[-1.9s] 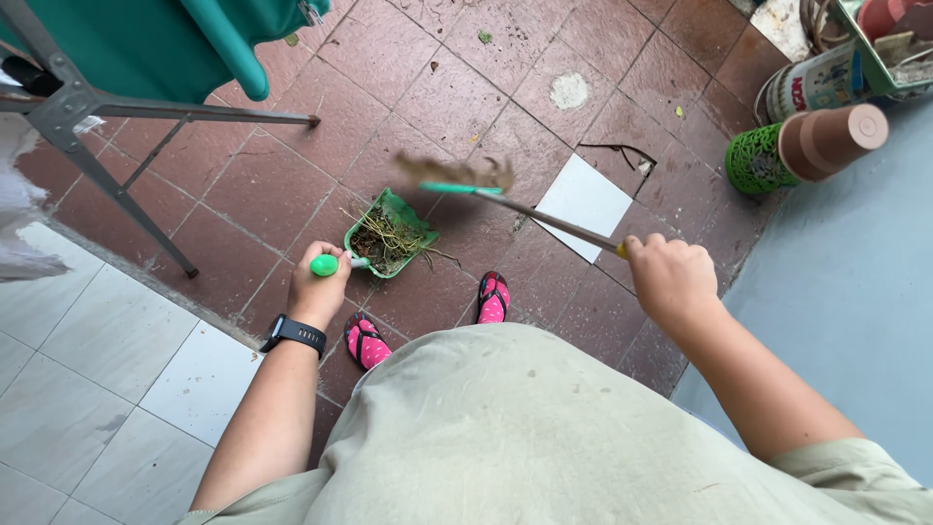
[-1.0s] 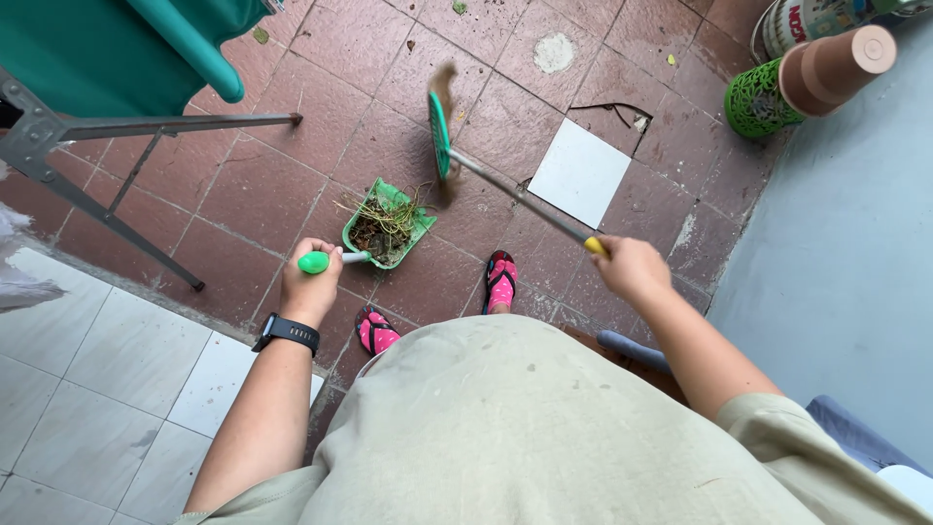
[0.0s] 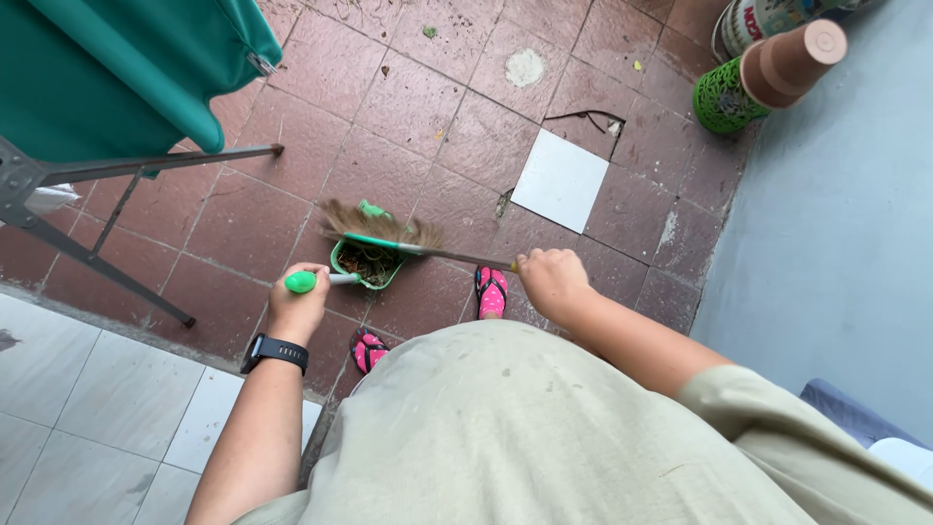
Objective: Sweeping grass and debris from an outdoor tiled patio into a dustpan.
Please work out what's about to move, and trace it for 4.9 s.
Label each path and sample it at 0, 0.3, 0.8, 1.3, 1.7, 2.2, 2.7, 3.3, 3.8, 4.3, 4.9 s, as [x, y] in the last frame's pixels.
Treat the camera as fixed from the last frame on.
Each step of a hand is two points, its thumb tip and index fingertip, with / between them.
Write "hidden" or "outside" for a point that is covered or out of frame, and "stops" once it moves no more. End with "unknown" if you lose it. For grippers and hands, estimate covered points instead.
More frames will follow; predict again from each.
broom with green head and yellow grip: [434, 252] [460, 210] [435, 255] [457, 221] [530, 155] [532, 8] outside outside outside outside [229, 146]
green long-handled dustpan: [357, 276] [348, 276] [336, 280] [342, 270] [354, 225] [373, 195] [361, 140] [338, 96] [360, 106] [341, 144] [353, 318]
clump of grass and debris: [372, 261] [360, 252] [346, 266] [356, 246] [369, 197] [389, 165] [370, 106] [325, 63] [353, 75] [341, 108] [333, 288]
left hand: [325, 275]/[324, 271] [322, 277]/[323, 273] [322, 282]/[322, 278] [304, 264]/[298, 265] [295, 233]/[289, 237] [290, 220]/[290, 226] [278, 207]/[278, 212] [356, 201]/[356, 205] [347, 191]/[347, 195] [311, 271]/[305, 273] [372, 440]/[347, 412]
right hand: [531, 267]/[530, 265] [575, 234]/[570, 235] [535, 266]/[539, 269] [599, 247]/[601, 224] [651, 216]/[669, 219] [664, 85]/[655, 93] outside outside outside outside [294, 58]/[279, 71]

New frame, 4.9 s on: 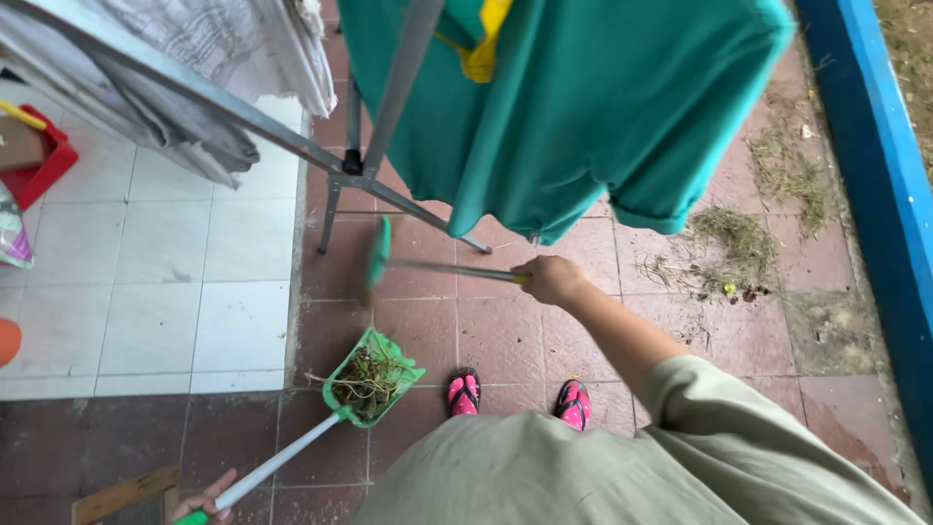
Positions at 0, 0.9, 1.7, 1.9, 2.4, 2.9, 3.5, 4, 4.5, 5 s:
broom with green head and yellow grip: [437, 268] [529, 325] [790, 439] [806, 416] [836, 501] [804, 448] outside [789, 454] [838, 458] [785, 474]
green long-handled dustpan: [345, 411] [387, 369] [591, 345] [631, 339] [705, 359] [755, 325] [750, 322] [728, 321] stops
clump of grass and debris: [367, 379] [419, 354] [621, 331] [658, 323] [733, 357] [782, 336] [770, 339] [746, 334] stops
left hand: [228, 501]/[255, 453] [273, 422]/[263, 419] [520, 335]/[510, 331] [570, 326]/[562, 325] [658, 303]/[651, 300] [719, 277]/[707, 272] [737, 289]/[729, 282] [729, 297]/[723, 292] stops
right hand: [528, 285]/[514, 274] [608, 386]/[602, 373] outside/[849, 521] outside/[836, 515] outside [784, 517]/[794, 514] outside outside outside outside

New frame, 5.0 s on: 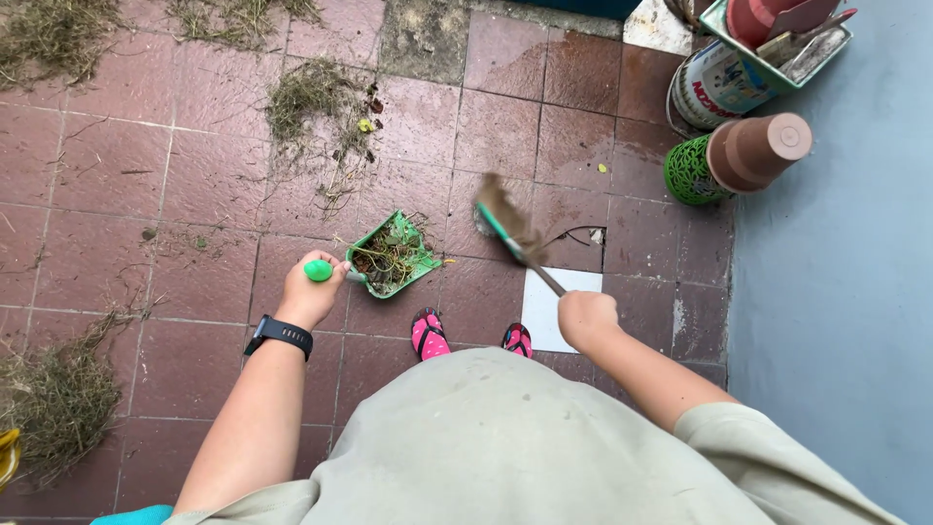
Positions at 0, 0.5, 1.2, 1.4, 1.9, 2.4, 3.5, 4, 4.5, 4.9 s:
broom with green head and yellow grip: [528, 260] [497, 262] [482, 277] [446, 296] [604, 238] [757, 178] [754, 170] [847, 287] [772, 237] [731, 184]
green long-handled dustpan: [366, 276] [360, 282] [338, 289] [336, 291] [378, 268] [535, 156] [584, 137] [633, 134] [639, 145] [609, 139]
clump of grass and debris: [389, 258] [385, 262] [359, 269] [352, 282] [402, 248] [561, 143] [606, 127] [657, 130] [662, 143] [628, 142]
left hand: [345, 269]/[340, 271] [348, 265]/[343, 265] [307, 288]/[301, 289] [309, 278]/[304, 280] [325, 250]/[319, 253] [491, 145]/[481, 151] [564, 124]/[555, 122] [589, 113]/[582, 111] [612, 127]/[605, 122] [605, 125]/[593, 126]
right hand: [575, 310]/[579, 316] [622, 311]/[622, 293] [554, 315]/[556, 315] [561, 318]/[561, 308] [725, 306]/[733, 293] [823, 238]/[824, 245] [855, 231]/[842, 238] [899, 336]/[888, 349] [795, 294]/[785, 307] [822, 247]/[815, 244]

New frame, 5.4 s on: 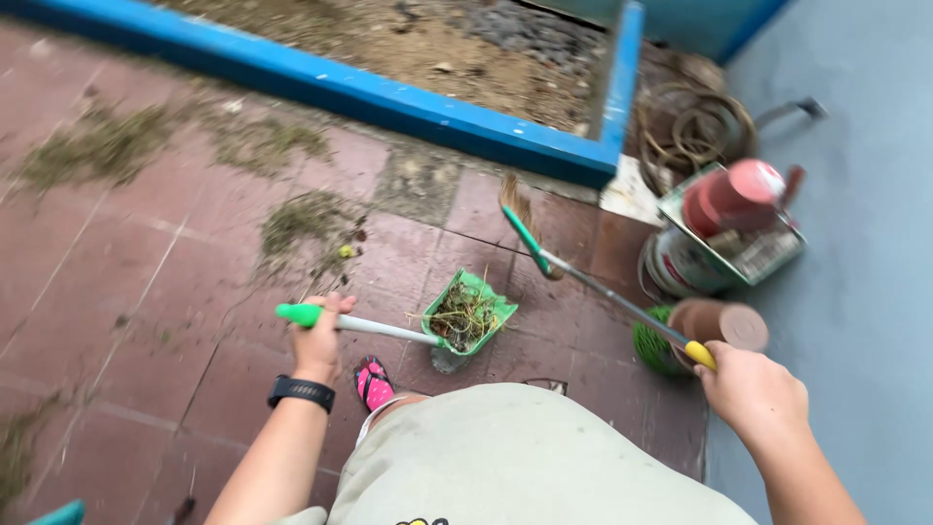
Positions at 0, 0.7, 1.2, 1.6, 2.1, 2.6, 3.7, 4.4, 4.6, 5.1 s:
broom with green head and yellow grip: [605, 292] [398, 189] [309, 125] [203, 85] outside outside outside outside outside outside
green long-handled dustpan: [442, 340] [278, 270] [191, 221] [78, 210] outside outside outside outside outside outside
clump of grass and debris: [464, 315] [295, 235] [193, 176] [51, 164] outside outside outside outside outside outside
left hand: [332, 298]/[332, 304] outside/[35, 427] outside outside outside outside outside outside outside outside
right hand: [703, 371]/[713, 363] [492, 205]/[502, 194] [391, 101]/[403, 97] [262, 31]/[276, 31] outside/[15, 34] outside outside outside outside outside

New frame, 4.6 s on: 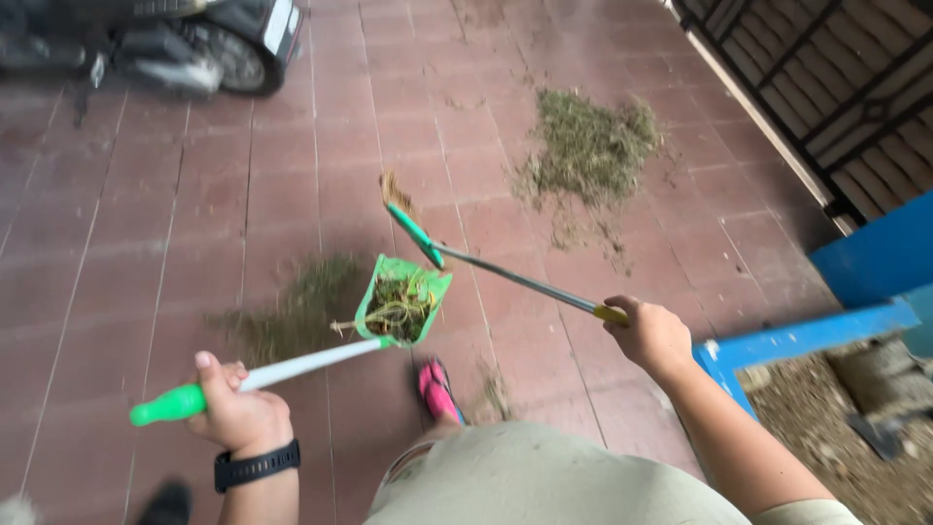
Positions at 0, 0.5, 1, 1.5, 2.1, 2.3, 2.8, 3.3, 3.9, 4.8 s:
broom with green head and yellow grip: [510, 274] [501, 132] [488, 14] outside outside outside outside outside outside outside
green long-handled dustpan: [386, 340] [376, 124] [399, 13] outside outside outside outside outside outside outside
clump of grass and debris: [398, 306] [389, 102] outside outside outside outside outside outside outside outside
left hand: [195, 365]/[212, 387] [260, 100]/[266, 113] outside outside outside outside outside outside outside outside
right hand: [612, 328]/[613, 308] [565, 167]/[571, 158] [538, 35]/[542, 32] outside outside outside outside outside outside outside

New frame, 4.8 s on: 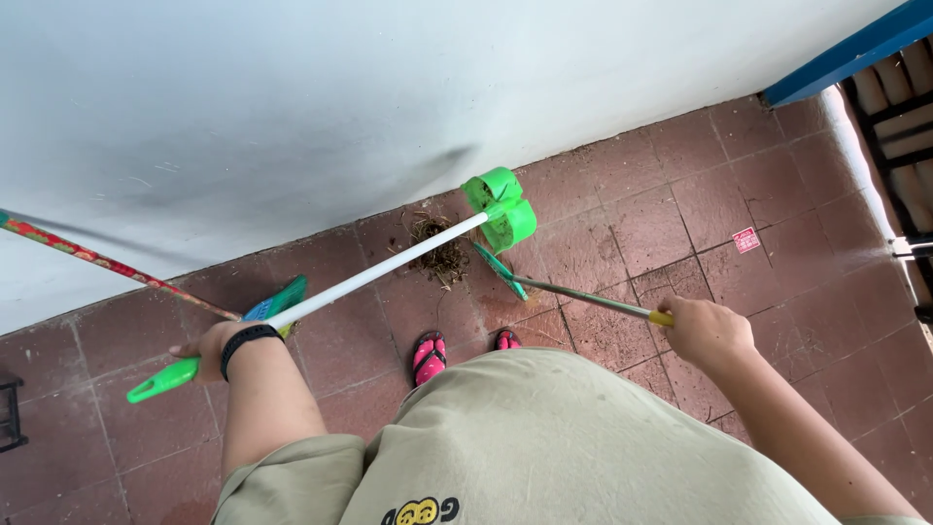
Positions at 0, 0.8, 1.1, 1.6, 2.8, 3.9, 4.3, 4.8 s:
broom with green head and yellow grip: [576, 295] [587, 326] [615, 345] [707, 521] outside outside outside outside
green long-handled dustpan: [488, 216] [501, 255] [501, 289] [671, 370] outside outside outside outside
left hand: [167, 356]/[195, 357] [174, 262]/[182, 270] [363, 161]/[368, 186] [759, 334]/[731, 316] outside outside outside outside
right hand: [660, 322]/[665, 318] [668, 350]/[667, 343] [700, 410]/[699, 408] outside outside outside outside outside

